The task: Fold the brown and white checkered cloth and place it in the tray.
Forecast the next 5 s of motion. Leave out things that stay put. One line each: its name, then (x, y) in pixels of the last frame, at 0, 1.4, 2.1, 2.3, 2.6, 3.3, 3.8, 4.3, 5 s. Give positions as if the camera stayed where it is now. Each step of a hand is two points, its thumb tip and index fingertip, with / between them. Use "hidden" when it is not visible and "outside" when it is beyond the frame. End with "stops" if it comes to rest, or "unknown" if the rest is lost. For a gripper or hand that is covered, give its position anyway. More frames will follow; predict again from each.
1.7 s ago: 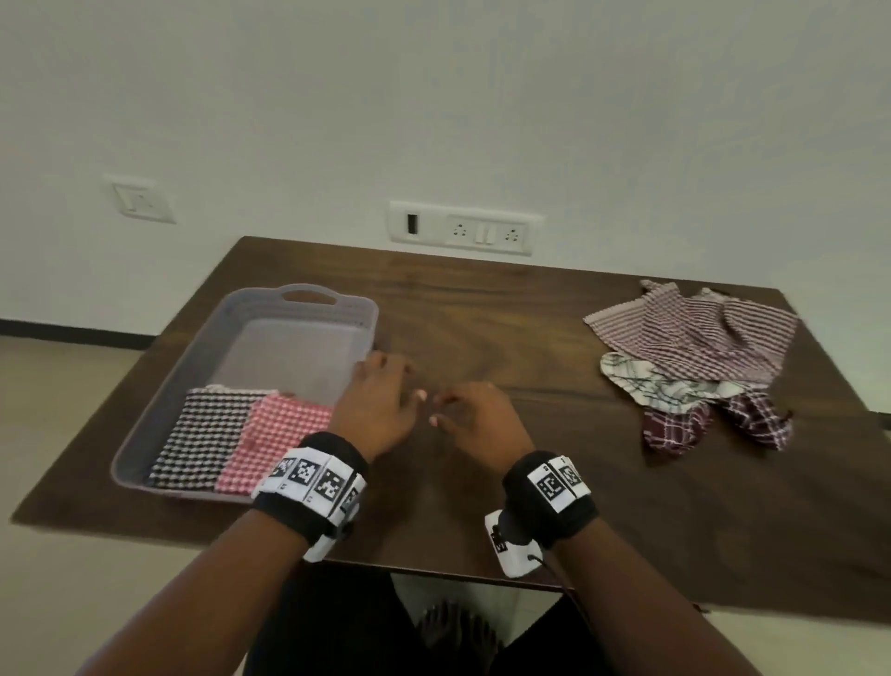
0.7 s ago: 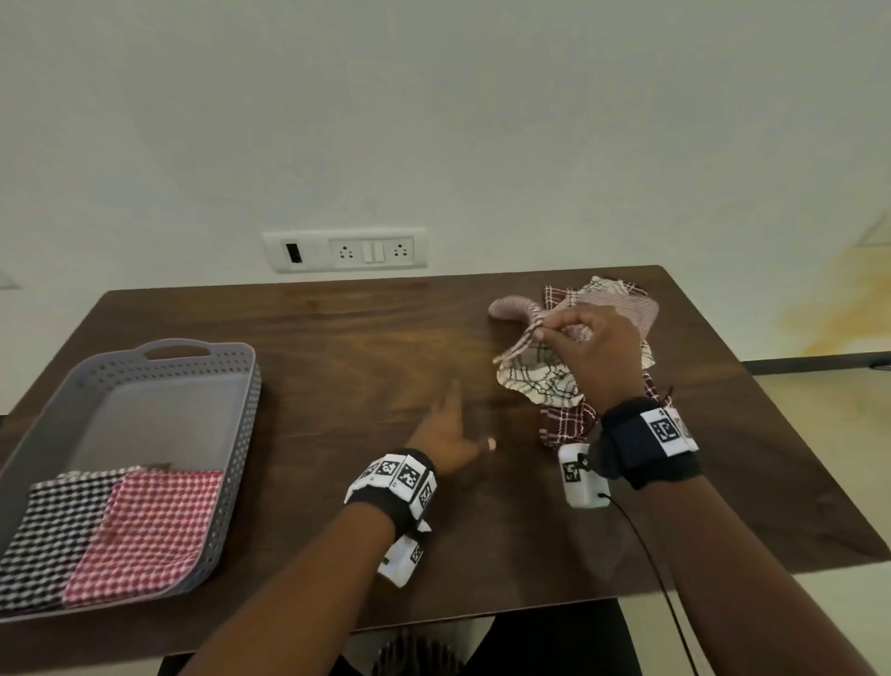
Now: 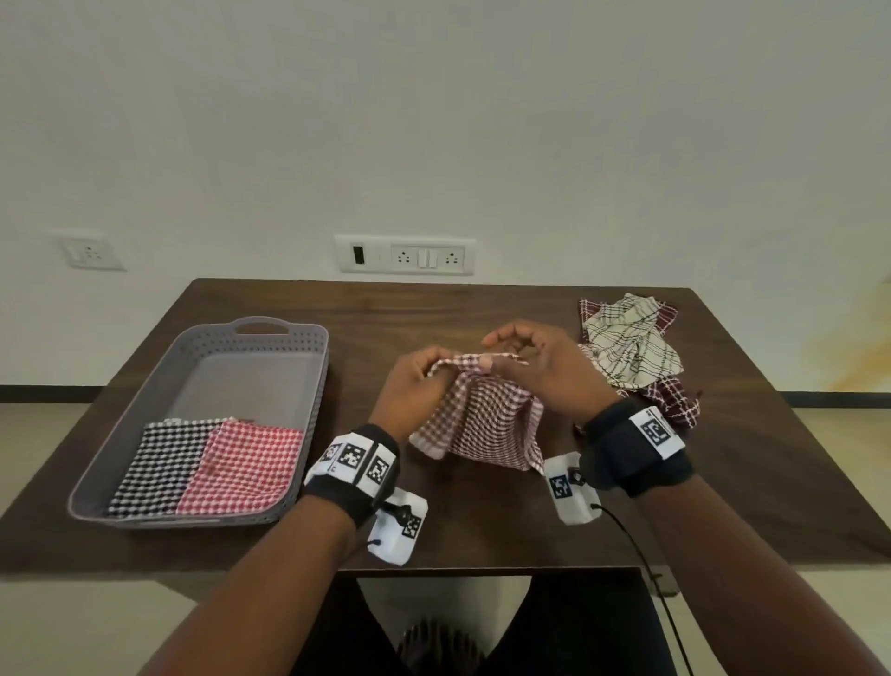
brown and white checkered cloth: (483, 411) (473, 435) (452, 416) (452, 416) (451, 411) (447, 394) (457, 388) (461, 433) (460, 419)
beige and white checkered cloth: (629, 343) (629, 343) (640, 342) (658, 354) stops
dark maroon plaid cloth: (665, 396) (665, 396) (680, 388) (700, 398) stops
left hand: (454, 364)/(465, 366) (446, 425)/(451, 386) (464, 431)/(439, 382) (473, 420)/(448, 373) (483, 439)/(481, 410) (472, 492)/(467, 461) (387, 420)/(390, 412) (379, 388)/(381, 392) (375, 386)/(371, 384)
right hand: (484, 367)/(487, 355) (510, 425)/(534, 397) (572, 406)/(593, 404) (554, 405)/(582, 420) (501, 429)/(500, 433) (528, 429)/(518, 417) (563, 414)/(556, 408) (549, 407)/(546, 416) (545, 380)/(543, 379)

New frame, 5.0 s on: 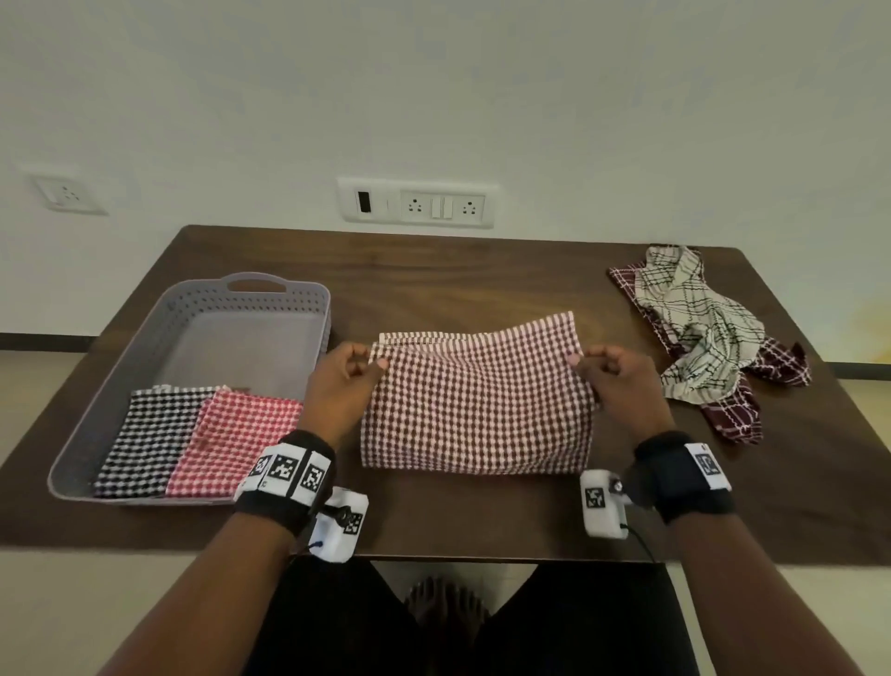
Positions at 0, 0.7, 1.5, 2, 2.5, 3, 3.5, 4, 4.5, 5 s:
brown and white checkered cloth: (477, 401) (470, 406) (475, 407) (473, 406) (494, 397) (499, 412) (491, 415) (486, 410) (489, 410) (501, 332)
left hand: (382, 358)/(377, 355) (386, 397)/(384, 362) (442, 410)/(452, 369) (522, 491)/(530, 433) (407, 427)/(412, 414) (407, 387)/(406, 392) (398, 391)/(394, 406) (394, 390)/(383, 395) (469, 431)/(467, 421) (453, 272)/(507, 306)
right hand: (576, 358)/(574, 356) (544, 406)/(545, 392) (530, 454)/(576, 437) (566, 443)/(581, 431) (595, 445)/(595, 434) (586, 393)/(582, 391) (567, 384)/(573, 392) (567, 376)/(581, 397) (550, 402)/(566, 403) (524, 356)/(523, 305)

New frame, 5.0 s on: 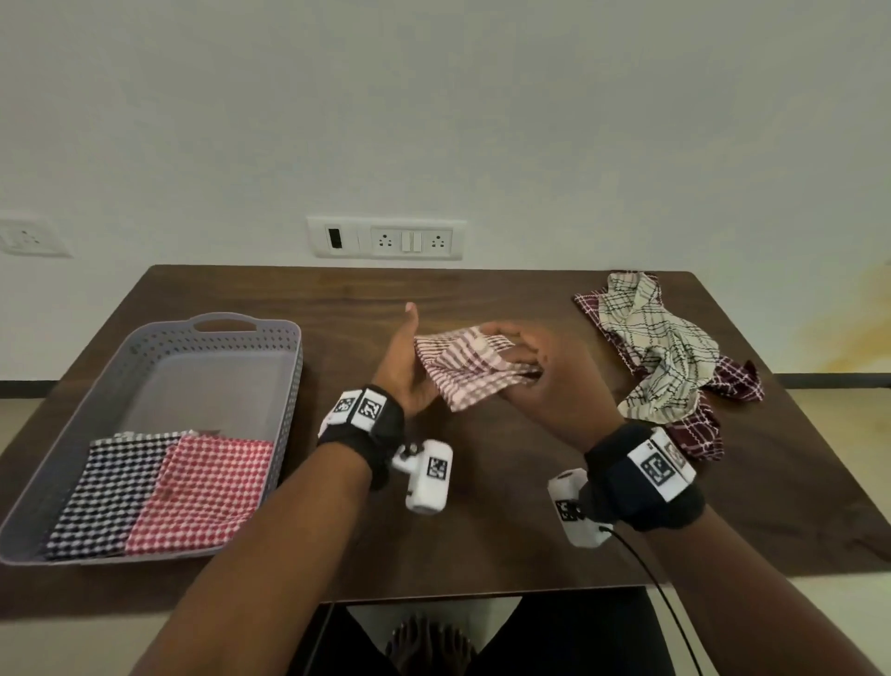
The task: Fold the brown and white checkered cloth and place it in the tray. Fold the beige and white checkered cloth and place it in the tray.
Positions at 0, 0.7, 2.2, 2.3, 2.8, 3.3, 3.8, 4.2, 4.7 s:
brown and white checkered cloth: (468, 365) (457, 446) (457, 445) (452, 446) (459, 444) (366, 403) (169, 389) (162, 388) (171, 390)
left hand: (420, 308)/(474, 338) (454, 430)/(471, 473) (438, 417)/(446, 407) (438, 431)/(453, 415) (431, 440)/(418, 437) (335, 391)/(341, 407) (116, 391)/(101, 378) (115, 413)/(104, 408) (373, 399)/(373, 358)
right hand: (490, 389)/(487, 339) (496, 505)/(476, 486) (464, 438)/(471, 395) (452, 452)/(457, 401) (461, 440)/(483, 428) (368, 396)/(370, 380) (192, 407)/(198, 396) (179, 405)/(195, 383) (363, 379)/(373, 360)

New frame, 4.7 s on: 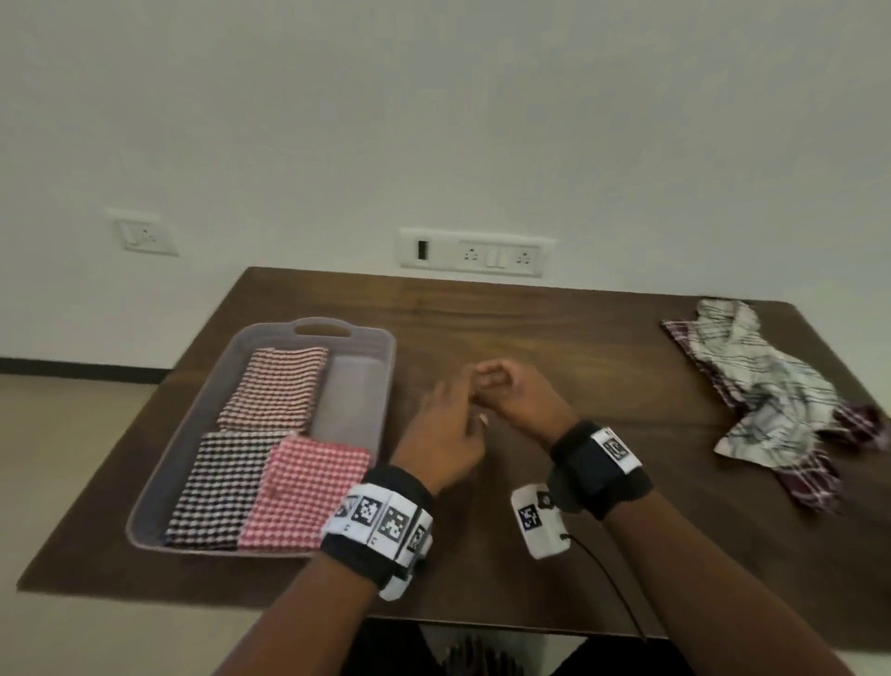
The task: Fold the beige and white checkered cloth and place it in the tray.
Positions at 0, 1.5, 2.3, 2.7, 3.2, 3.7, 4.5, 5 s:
beige and white checkered cloth: (766, 387) (668, 460) (642, 500) (643, 491) (612, 449) (593, 398) (589, 417) (598, 459)
left hand: (480, 417)/(478, 374) (627, 422)/(607, 403) (616, 421)/(612, 424) (581, 402)/(604, 381) (504, 339)/(517, 348) (478, 288)/(475, 299) (469, 478)/(479, 470) (455, 514)/(455, 507)
right hand: (467, 396)/(474, 376) (656, 430)/(650, 378) (629, 400)/(636, 399) (628, 407)/(636, 401) (695, 382)/(686, 403) (668, 344)/(672, 329) (706, 511)/(707, 504) (761, 534)/(755, 508)

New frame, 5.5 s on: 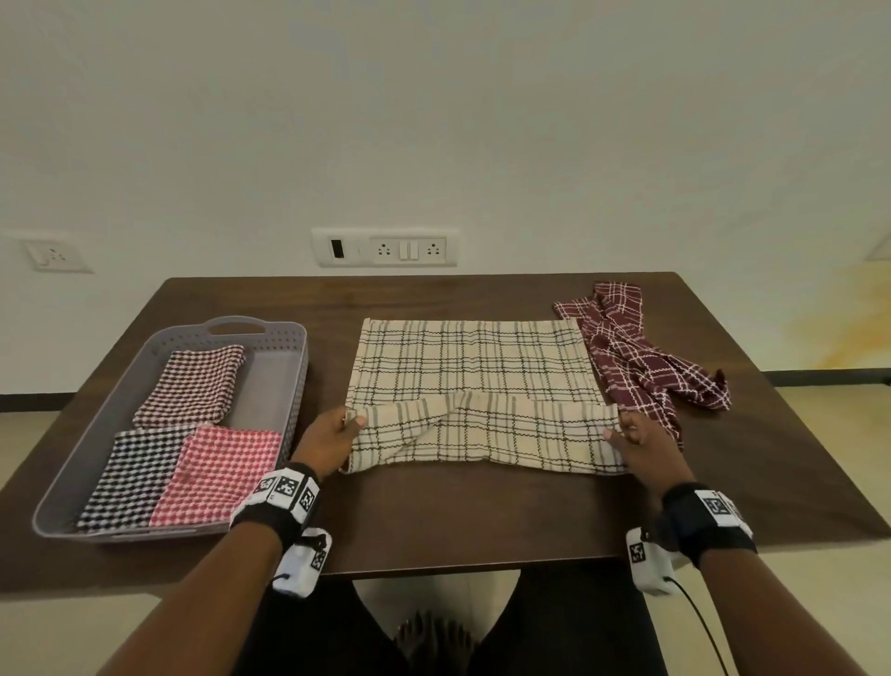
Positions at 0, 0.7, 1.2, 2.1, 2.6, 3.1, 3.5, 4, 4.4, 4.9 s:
beige and white checkered cloth: (477, 394) (476, 416) (478, 439) (473, 439) (468, 440) (470, 443) (479, 441) (465, 446) (467, 446) (461, 438)
left hand: (361, 418)/(362, 424) (364, 362)/(356, 387) (346, 406)/(342, 414) (341, 420)/(337, 434) (347, 426)/(343, 431) (360, 419)/(349, 389) (375, 404)/(373, 371) (555, 495)/(525, 425) (556, 503)/(526, 425) (495, 457)/(490, 429)
right hand: (605, 431)/(613, 427) (589, 386)/(604, 385) (599, 402)/(596, 408) (595, 394)/(596, 403) (586, 398)/(606, 409) (576, 407)/(602, 411) (574, 418)/(610, 421) (587, 464)/(616, 440) (597, 441)/(617, 457) (601, 402)/(588, 379)

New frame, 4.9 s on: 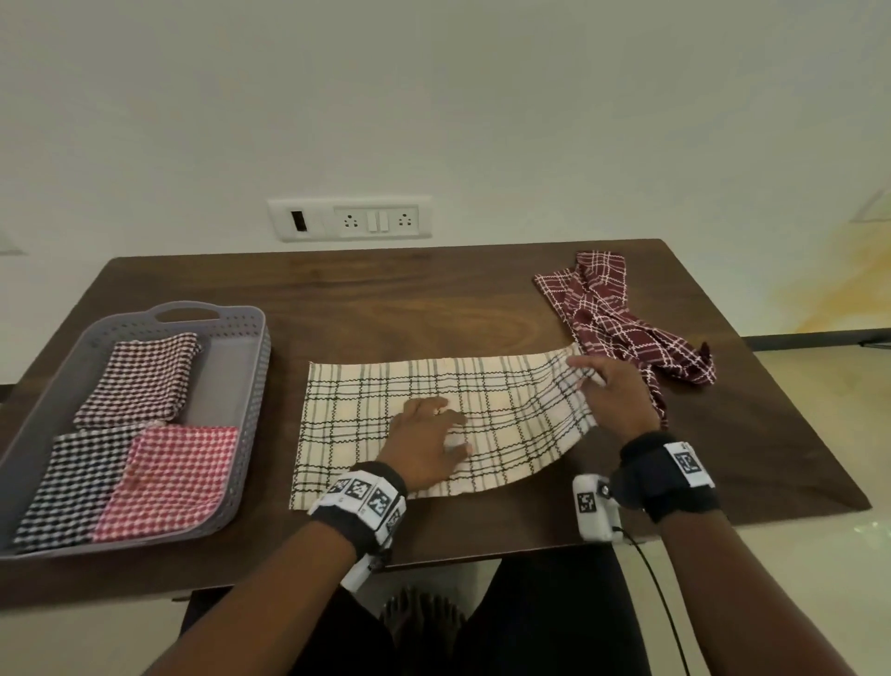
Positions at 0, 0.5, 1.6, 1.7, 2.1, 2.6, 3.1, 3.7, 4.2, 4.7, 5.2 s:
beige and white checkered cloth: (439, 425) (407, 426) (429, 413) (431, 417) (427, 413) (426, 416) (425, 420) (425, 420) (425, 414) (433, 414) (446, 431)
left hand: (472, 446)/(468, 416) (357, 434)/(358, 432) (354, 384)/(373, 417) (374, 387)/(372, 410) (371, 372)/(360, 378) (361, 363)/(356, 369) (381, 390)/(387, 370) (460, 464)/(457, 440) (453, 483)/(454, 443) (380, 441)/(386, 421) (382, 411)/(374, 425)
right hand: (584, 385)/(571, 360) (432, 458)/(419, 414) (373, 440)/(381, 436) (377, 467)/(382, 449) (369, 474)/(360, 464) (366, 482)/(353, 482) (402, 422)/(413, 381) (474, 442)/(505, 439) (496, 437)/(502, 418) (505, 451)/(499, 439) (498, 404)/(497, 410)

